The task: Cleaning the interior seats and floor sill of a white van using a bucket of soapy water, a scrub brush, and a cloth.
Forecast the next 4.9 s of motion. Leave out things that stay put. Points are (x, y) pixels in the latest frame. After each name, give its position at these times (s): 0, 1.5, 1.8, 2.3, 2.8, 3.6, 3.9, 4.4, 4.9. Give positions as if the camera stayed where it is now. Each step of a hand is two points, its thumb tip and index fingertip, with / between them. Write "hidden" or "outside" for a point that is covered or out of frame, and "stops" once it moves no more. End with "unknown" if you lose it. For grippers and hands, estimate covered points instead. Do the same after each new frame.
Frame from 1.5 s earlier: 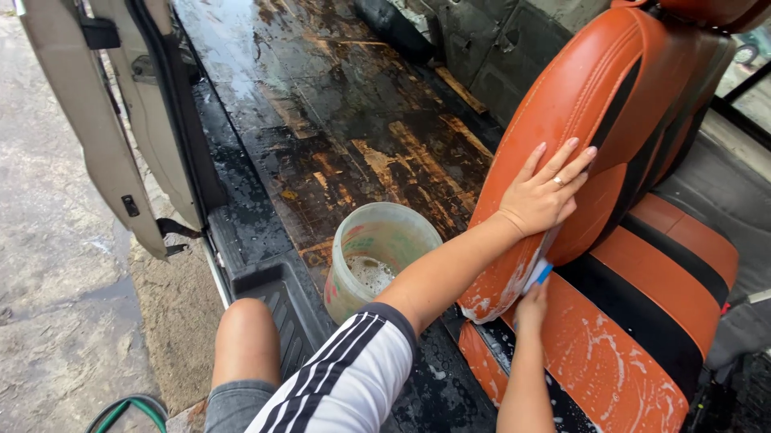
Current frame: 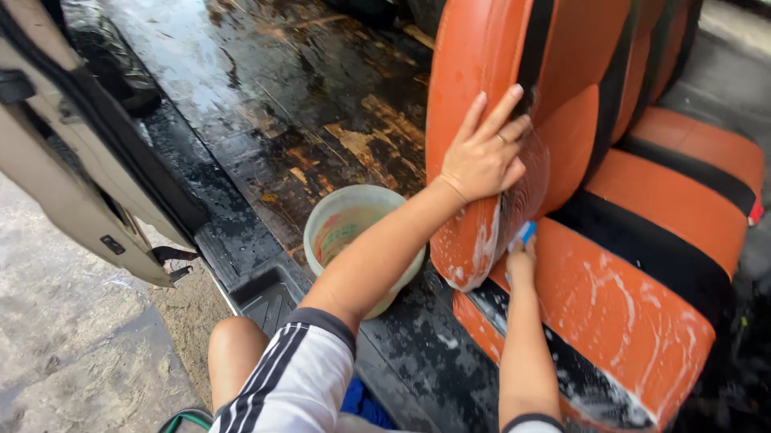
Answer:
blue and white scrub brush: (523, 237) (581, 119) (532, 172) (456, 274) (347, 287) (348, 261) (487, 256) (523, 140) (509, 192)
translucent plastic bucket: (355, 241) (355, 241) (355, 241) (355, 241) (363, 285) (363, 267) (336, 249) stops
left hand: (516, 161)/(516, 141) (510, 168)/(512, 158) (516, 165)/(510, 156) (400, 272)/(384, 231) (362, 359)/(363, 348) (356, 331)/(358, 323) (387, 238)/(386, 213) (524, 149)/(506, 98) (495, 143)/(487, 107)
right hand: (520, 236)/(534, 230) (567, 134)/(599, 119) (528, 185)/(546, 162) (466, 289)/(466, 256) (357, 293)/(359, 288) (360, 281)/(359, 250) (483, 279)/(501, 247) (515, 164)/(540, 141) (501, 209)/(522, 192)

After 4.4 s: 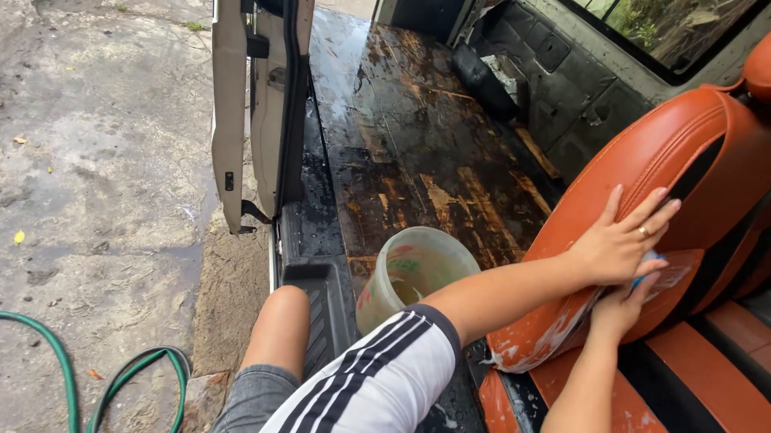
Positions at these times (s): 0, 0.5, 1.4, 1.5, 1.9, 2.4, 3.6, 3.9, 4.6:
blue and white scrub brush: (647, 263) (601, 303) (575, 350) stops
left hand: (666, 268)/(664, 222) (636, 252)/(640, 222) (636, 260)/(629, 244) (633, 267)/(622, 254) (632, 272)/(630, 255) (636, 276)/(625, 266) stops
right hand: (631, 280)/(661, 272) (587, 315)/(613, 310) (566, 351)/(588, 354) (564, 352)/(590, 356) (562, 354)/(591, 361) stops

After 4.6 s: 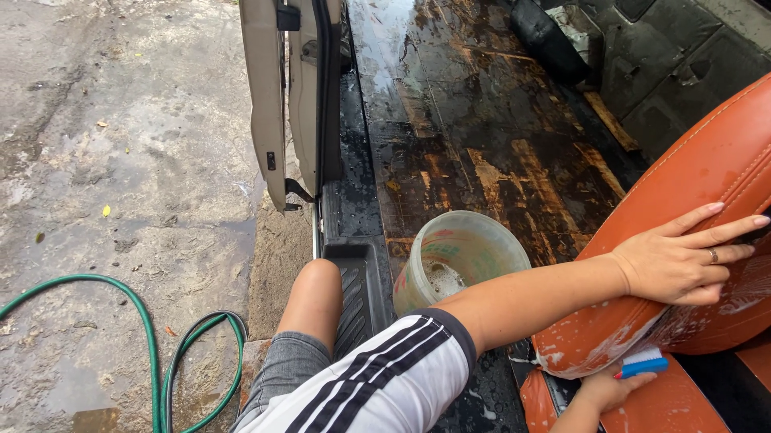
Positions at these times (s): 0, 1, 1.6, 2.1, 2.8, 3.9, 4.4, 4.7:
blue and white scrub brush: (643, 364) (631, 363) (662, 354) (737, 336) (675, 350) (615, 368) (675, 335) (629, 367)
left hand: (723, 290)/(707, 278) (705, 281)/(693, 279) (705, 283)/(690, 280) (696, 284)/(681, 277) (692, 281)/(676, 270) (681, 277)/(673, 272) (691, 280)/(683, 277) (700, 280)/(686, 277)
right hand: (620, 365)/(658, 378) (634, 363)/(650, 366) (663, 354)/(682, 357) (716, 332)/(757, 341) (668, 353)/(686, 361) (602, 377)/(645, 373) (653, 344)/(694, 348) (605, 380)/(653, 379)

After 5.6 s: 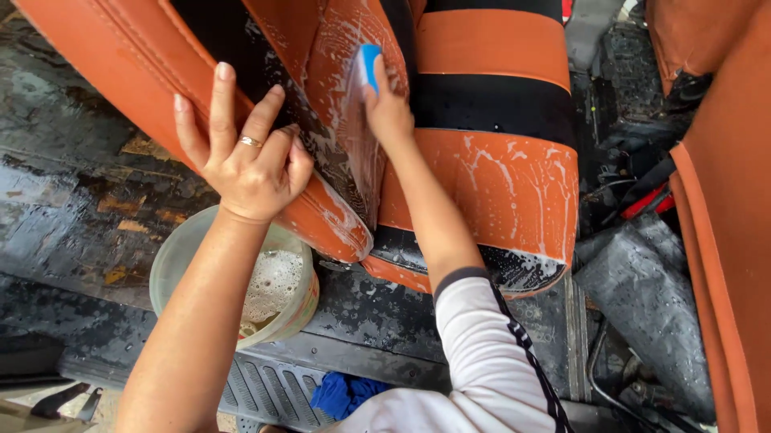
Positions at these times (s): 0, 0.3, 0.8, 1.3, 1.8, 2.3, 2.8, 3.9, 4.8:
blue and white scrub brush: (367, 69) (335, 136) outside (319, 48) (385, 127) (351, 70) (401, 177) (583, 144) (418, 203)
left hand: (287, 136)/(285, 132) (283, 137)/(277, 139) (281, 138)/(275, 142) (281, 136)/(272, 143) (271, 140)/(265, 141) (280, 140)/(273, 139) (276, 140)/(267, 136) (417, 254)/(411, 234) (408, 224)/(402, 224)
right hand: (366, 93)/(382, 58) (347, 152)/(353, 112) (342, 22)/outside (328, 79)/(339, 31) (380, 133)/(394, 120) (351, 100)/(368, 69) (409, 187)/(416, 157) (569, 147)/(592, 138) (428, 215)/(418, 194)

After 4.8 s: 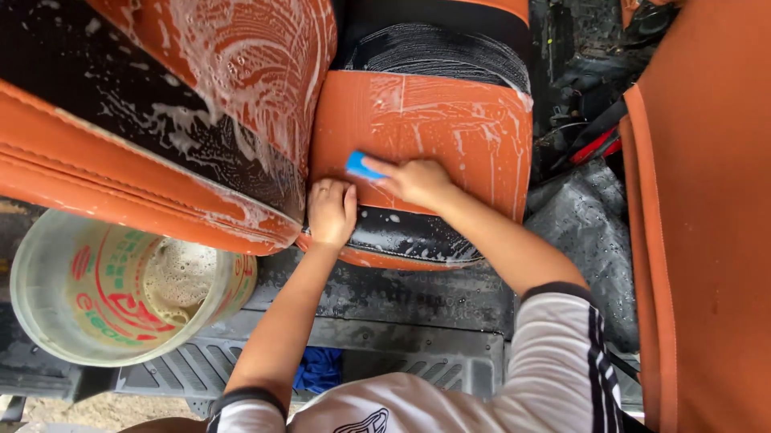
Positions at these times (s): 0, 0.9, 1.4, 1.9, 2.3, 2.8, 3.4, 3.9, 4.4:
blue and white scrub brush: (365, 167) (428, 140) (461, 231) (382, 261) (459, 272) (472, 277) (489, 262) (531, 180) (517, 213)
left hand: (354, 193)/(348, 192) (343, 196)/(334, 170) (341, 190)/(334, 167) (340, 187)/(331, 162) (404, 215)/(381, 181) (399, 217)/(380, 188) (389, 219)/(368, 190) (390, 224)/(372, 196) (391, 223)/(376, 193)
right hand: (377, 181)/(364, 156) (435, 168)/(428, 136) (461, 257)/(468, 224) (372, 285)/(389, 262) (440, 281)/(468, 271) (449, 280)/(472, 270) (461, 271)/(487, 258) (518, 188)/(535, 168) (501, 225)/(511, 197)

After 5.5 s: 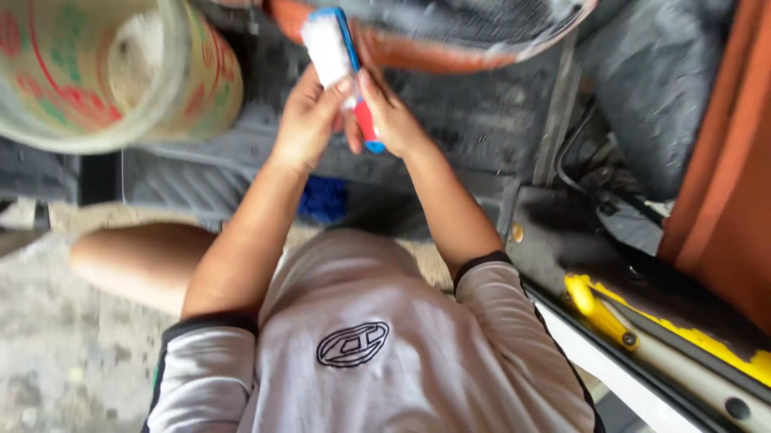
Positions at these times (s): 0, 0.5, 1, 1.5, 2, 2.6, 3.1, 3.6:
blue and white scrub brush: (336, 58) (65, 121) (141, 106) (141, 106) (141, 106) (141, 106) (141, 106) hidden
blue cloth: (323, 198) (304, 201) (317, 203) (313, 96) outside outside (323, 13) outside
left hand: (349, 91)/(350, 71) (5, 92)/(38, 86) (170, 151)/(166, 136) (241, 118)/(244, 99) unknown
right hand: (363, 79)/(362, 46) (328, 224)/(321, 219) (319, 200)/(319, 189) outside unknown

